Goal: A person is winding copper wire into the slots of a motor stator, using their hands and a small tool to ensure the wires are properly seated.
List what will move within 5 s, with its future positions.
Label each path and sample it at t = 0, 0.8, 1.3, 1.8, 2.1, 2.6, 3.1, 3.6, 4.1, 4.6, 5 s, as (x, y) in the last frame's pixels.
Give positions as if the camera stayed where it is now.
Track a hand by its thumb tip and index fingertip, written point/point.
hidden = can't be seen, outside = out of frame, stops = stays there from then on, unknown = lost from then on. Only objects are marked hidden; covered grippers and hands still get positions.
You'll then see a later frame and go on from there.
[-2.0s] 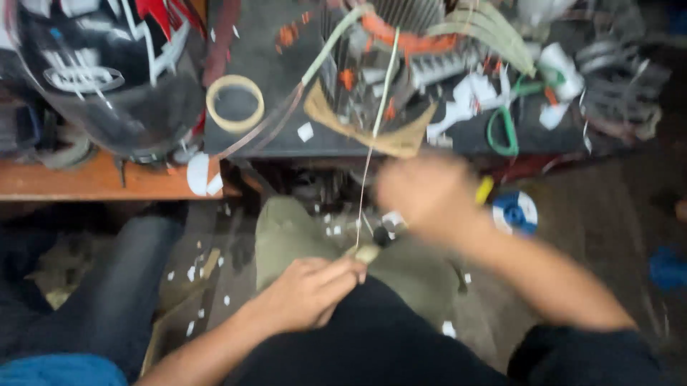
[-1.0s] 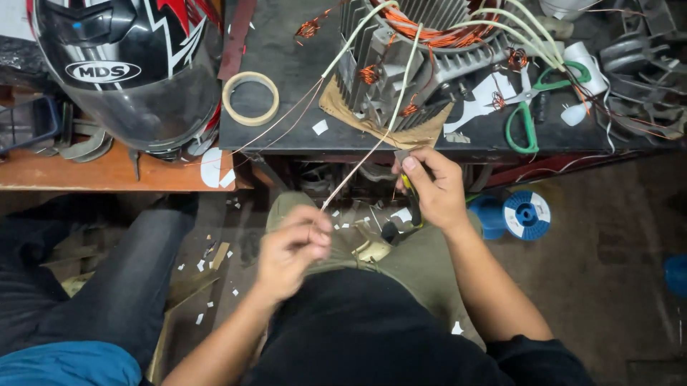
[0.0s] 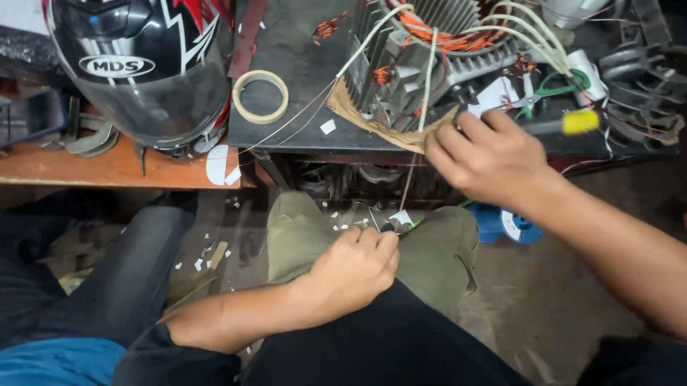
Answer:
yellow and black utility knife: (542, 127) (538, 136) (509, 168) (468, 202) (478, 200) (486, 188) (495, 174) (484, 193) (420, 228) (470, 185) (494, 165)
copper lead wire with white sleeve: (415, 155) (416, 153) (411, 150) (405, 151) (397, 150) (412, 145) (400, 146) (400, 151) (407, 154) (386, 149) (390, 149)
left hand: (376, 255)/(374, 267) (374, 251)/(370, 263) (362, 255)/(366, 257) (357, 237)/(373, 248) (354, 230)/(371, 250) (310, 100)/(312, 86) (377, 241)/(347, 260) (372, 243)/(345, 264) (388, 264)/(386, 281) (355, 215)/(350, 231) (371, 231)/(368, 246)
right hand: (442, 157)/(448, 182) (434, 137)/(441, 152) (409, 175)/(421, 176) (383, 220)/(385, 209) (406, 197)/(407, 195) (419, 178)/(410, 197) (394, 178)/(413, 183) (393, 199)/(407, 201) (406, 186)/(402, 205) (437, 203)/(449, 207) (394, 175)/(406, 177)

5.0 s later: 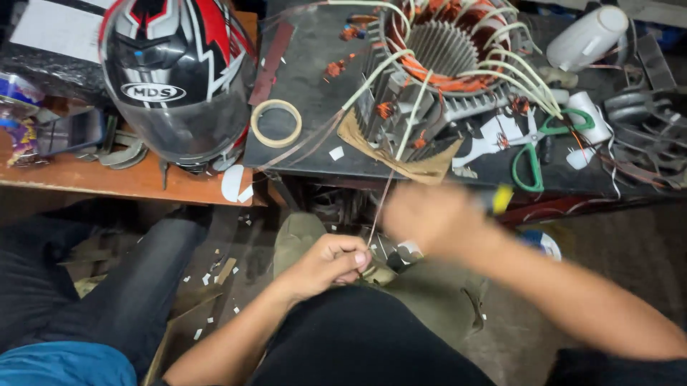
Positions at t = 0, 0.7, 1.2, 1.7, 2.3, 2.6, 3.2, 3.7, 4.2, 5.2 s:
yellow and black utility knife: (483, 200) (513, 181) (492, 206) (421, 237) (478, 228) (474, 222) (459, 192) (452, 178) (473, 202) (517, 254)
brown cardboard sheet: (408, 167) (408, 167) (408, 167) (408, 167) (408, 167) (408, 167) (408, 167) (428, 170) (407, 161) (418, 165)
copper lead wire with white sleeve: (390, 180) (393, 191) (392, 183) (400, 187) (395, 181) (391, 185) (339, 143) stops
left hand: (367, 257)/(364, 272) (373, 257)/(355, 274) (374, 269)/(371, 284) (389, 286)/(396, 289) (378, 254)/(372, 271) (369, 258)/(368, 279) (307, 242)/(313, 247) (387, 146)/(362, 91) (355, 123)/(357, 66) (469, 230)/(475, 207)
right hand: (388, 204)/(400, 207) (418, 175)/(423, 195) (390, 222)/(402, 224) (408, 189)/(402, 205) (387, 229)/(397, 228) (388, 220)/(396, 220) (451, 242)/(452, 246) (455, 152)/(467, 132) (427, 168)/(449, 140) (516, 209)/(503, 216)

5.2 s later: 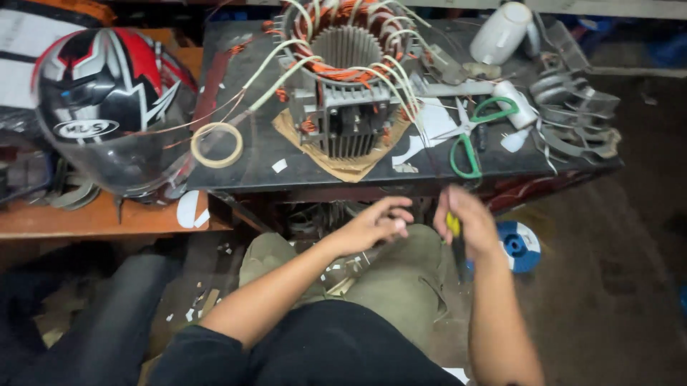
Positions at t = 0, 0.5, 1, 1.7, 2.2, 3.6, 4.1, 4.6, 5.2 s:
yellow and black utility knife: (457, 238) (465, 332) (392, 318) (373, 259) (343, 229) (327, 232) (371, 220) (360, 215) (395, 260)
motor stator with copper windings: (346, 81) (346, 81) (321, 89) (314, 114) stops
brown cardboard sheet: (346, 167) (346, 167) (335, 171) (314, 165) stops
copper lead wire with white sleeve: hidden hidden (411, 148) (321, 187) (334, 168) (328, 165) (320, 162) (336, 174) (350, 177)
left hand: (402, 221)/(410, 198) (399, 181)/(402, 159) (376, 109)/(385, 88) (309, 276)/(318, 269) (264, 242)/(286, 209) (316, 174)/(318, 182) (339, 174)/(318, 182) (305, 233)/(321, 234) (332, 281)/(318, 288)
right hand: (448, 195)/(440, 203) (451, 281)/(452, 294) (374, 282)/(372, 292) (369, 215)/(353, 201) (331, 184)/(331, 182) (308, 194)/(312, 191) (347, 215)/(349, 215) (351, 168)/(345, 160) (374, 250)/(380, 241)

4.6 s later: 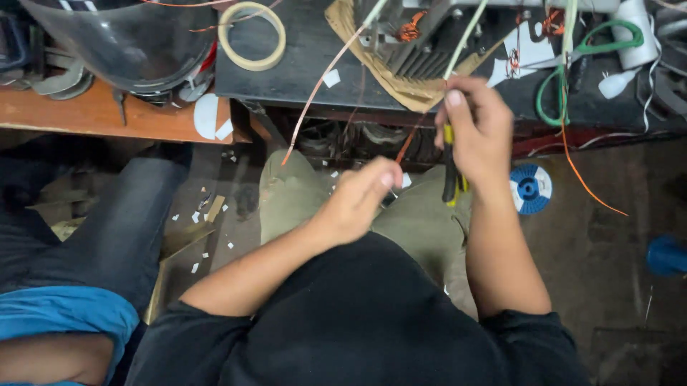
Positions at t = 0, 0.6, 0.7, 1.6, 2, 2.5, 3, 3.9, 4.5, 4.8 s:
yellow and black utility knife: (451, 159) (540, 239) (544, 227) (574, 128) (591, 113) (507, 186) (572, 152) (498, 169) (520, 164) (510, 180)
copper lead wire with white sleeve: (436, 103) (452, 111) (453, 111) (437, 113) (433, 115) (425, 121) (425, 123) (411, 107) (415, 105) (419, 107)
left hand: (385, 173)/(402, 176) (409, 231)/(388, 235) (404, 232)/(389, 236) (404, 241)/(396, 245) (404, 241)/(384, 250) (398, 237)/(383, 246) (394, 240)/(387, 245) (346, 212)/(338, 226) (362, 230)/(358, 244) (379, 235)/(374, 237)
right hand: (455, 98)/(446, 85) (514, 223)/(514, 209) (493, 169)/(493, 171) (473, 91)/(465, 82) (463, 100)/(463, 95) (411, 180)/(420, 178) (445, 135)/(444, 133) (416, 148)/(417, 141) (427, 128)/(431, 142) (411, 150)/(421, 156)

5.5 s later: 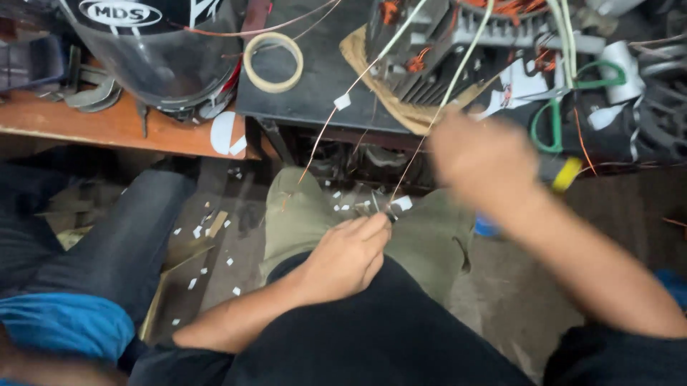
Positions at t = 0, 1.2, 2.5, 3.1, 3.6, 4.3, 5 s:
yellow and black utility knife: (545, 169) (502, 190) (478, 187) (470, 191) (460, 188) (514, 215) (533, 190)
copper lead wire with white sleeve: (426, 135) (427, 127) (524, 161) (524, 161) (524, 161) (439, 148) (429, 143)
left hand: (381, 250)/(382, 245) (375, 249)/(377, 251) (287, 143)/(279, 166) (374, 184)/(389, 190) unknown
right hand: (433, 164)/(436, 166) (430, 169)/(424, 165) (463, 163)/(455, 166) (452, 166)/(447, 172) (444, 173)/(440, 175) (429, 207)/(421, 194) (427, 183)/(431, 183)

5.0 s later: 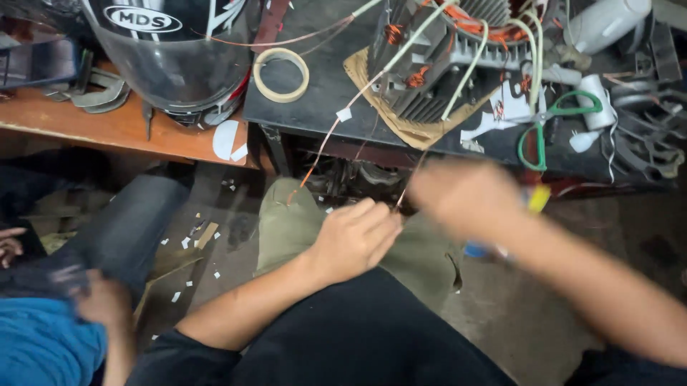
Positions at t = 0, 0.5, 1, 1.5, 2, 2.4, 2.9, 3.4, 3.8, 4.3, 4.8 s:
yellow and black utility knife: (521, 197) (515, 187) (515, 178) (499, 195) (508, 205) (496, 217) (483, 221) (485, 218) (427, 209) (434, 195) (533, 162)
copper lead wire with white sleeve: (427, 148) (426, 150) (416, 145) (413, 146) (420, 139) (417, 143) (422, 146) (415, 148) (407, 142) (478, 152) (422, 147)
left hand: (400, 227)/(394, 227) (392, 229)/(389, 227) (366, 207)/(373, 215) (364, 209)/(365, 219) (385, 219)/(390, 229) (387, 227)/(388, 230) (384, 232)/(378, 245) (381, 234)/(368, 251) (345, 219)/(335, 226) (459, 254)/(430, 253) (392, 232)/(373, 252)
right hand: (423, 189)/(427, 190) (422, 179)/(426, 182) (420, 165)/(424, 164) (415, 179)/(417, 178) (423, 188)/(421, 183) (415, 186)/(422, 188) (411, 189)/(415, 193) (411, 186)/(417, 195) (426, 158)/(420, 171) (441, 167)/(433, 178) (448, 168)/(450, 173)

